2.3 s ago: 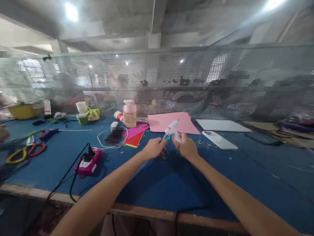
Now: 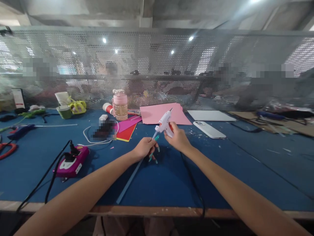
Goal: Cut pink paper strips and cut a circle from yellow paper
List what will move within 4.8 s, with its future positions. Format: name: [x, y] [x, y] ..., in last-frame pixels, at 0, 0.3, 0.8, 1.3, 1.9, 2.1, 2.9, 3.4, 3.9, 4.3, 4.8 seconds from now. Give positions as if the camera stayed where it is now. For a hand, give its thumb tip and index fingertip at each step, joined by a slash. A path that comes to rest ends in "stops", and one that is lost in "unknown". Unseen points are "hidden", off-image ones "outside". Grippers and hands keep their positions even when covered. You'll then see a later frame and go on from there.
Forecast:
white hot glue gun: [164, 123] [162, 124] [161, 124] [158, 128] [161, 125] [165, 122] [162, 127] [166, 124] [164, 122] [165, 123] [161, 127]
long translucent glue stick: [135, 171] [134, 174] [134, 173] [133, 175] [137, 169] [139, 166] [138, 169] [140, 162] [139, 164] [141, 162] [140, 165]
right hand: [165, 132]/[165, 127] [164, 135]/[163, 128] [164, 135]/[162, 127] [163, 139]/[160, 131] [166, 135]/[165, 127] [168, 133]/[167, 126] [163, 138]/[162, 132] [166, 134]/[165, 127] [167, 134]/[165, 127] [167, 134]/[165, 127] [165, 138]/[162, 130]

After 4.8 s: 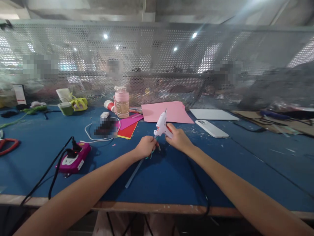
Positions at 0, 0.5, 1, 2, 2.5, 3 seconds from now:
white hot glue gun: [162, 125] [161, 126] [161, 126] [159, 124] [126, 129] [124, 126]
long translucent glue stick: [140, 163] [141, 165] [141, 165] [137, 157] [107, 158] hidden
black phone with white cable: [105, 128] [105, 128] [105, 128] [97, 132] [93, 131] [96, 129]
left hand: [155, 140]/[157, 147] [155, 141]/[156, 148] [153, 143]/[156, 148] [117, 125]/[109, 117] [104, 128]/[91, 123] [120, 134]/[114, 132]
right hand: [166, 136]/[163, 128] [166, 137]/[162, 129] [167, 138]/[163, 129] [157, 133]/[159, 128] [128, 136]/[132, 130] [122, 135]/[127, 125]

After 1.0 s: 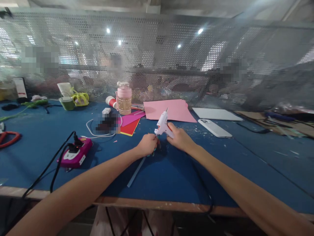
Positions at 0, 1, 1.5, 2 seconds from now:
white hot glue gun: [163, 123] [161, 121] [127, 125] [125, 123]
long translucent glue stick: [142, 162] [137, 153] [108, 153] hidden
black phone with white cable: [108, 125] [98, 127] [94, 126] [97, 124]
left hand: [155, 140]/[158, 145] [119, 121]/[110, 113] [105, 124]/[91, 118] [121, 130]/[115, 128]
right hand: [169, 136]/[165, 127] [159, 130]/[161, 125] [129, 133]/[133, 126] [123, 131]/[128, 121]

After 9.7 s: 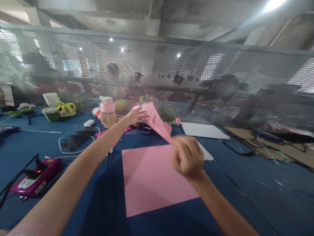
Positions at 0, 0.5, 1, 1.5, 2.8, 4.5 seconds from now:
stack of pink paper sheets: [156, 120] [153, 123] [165, 98] [186, 96] [181, 97] [180, 97]
left hand: [143, 107]/[145, 108] [136, 130]/[137, 123] [145, 143]/[139, 131] [140, 140]/[142, 128] [140, 141]/[138, 126] [140, 138]/[139, 132]
right hand: [164, 143]/[165, 131] [155, 130]/[152, 130] [174, 111]/[173, 116] [195, 107]/[195, 111] [191, 108]/[192, 113] [192, 107]/[190, 112]

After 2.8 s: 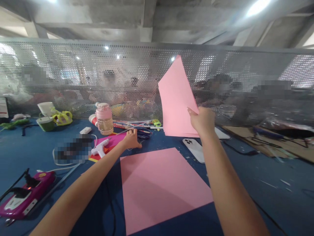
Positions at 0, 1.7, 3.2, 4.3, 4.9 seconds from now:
stack of pink paper sheets: [178, 100] [177, 100] [164, 107] [160, 110] [156, 111]
clear plastic ruler: hidden [144, 141] [152, 164] stops
dark-handled scissors: [143, 134] [143, 134] [143, 134] [137, 136] [120, 102]
left hand: [140, 147]/[137, 131] [139, 144]/[138, 138] [141, 149]/[144, 135] [140, 146]/[151, 139] [123, 112]/[122, 98]
right hand: [189, 110]/[190, 115] [190, 109]/[188, 115] [178, 110]/[177, 111] [175, 112]/[172, 109] [174, 119]/[169, 114]

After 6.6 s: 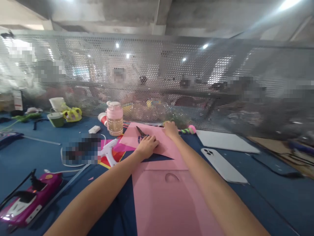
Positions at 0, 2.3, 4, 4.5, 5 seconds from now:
clear plastic ruler: [169, 176] [169, 176] [174, 170] stops
dark-handled scissors: [143, 136] [147, 136] [152, 142] stops

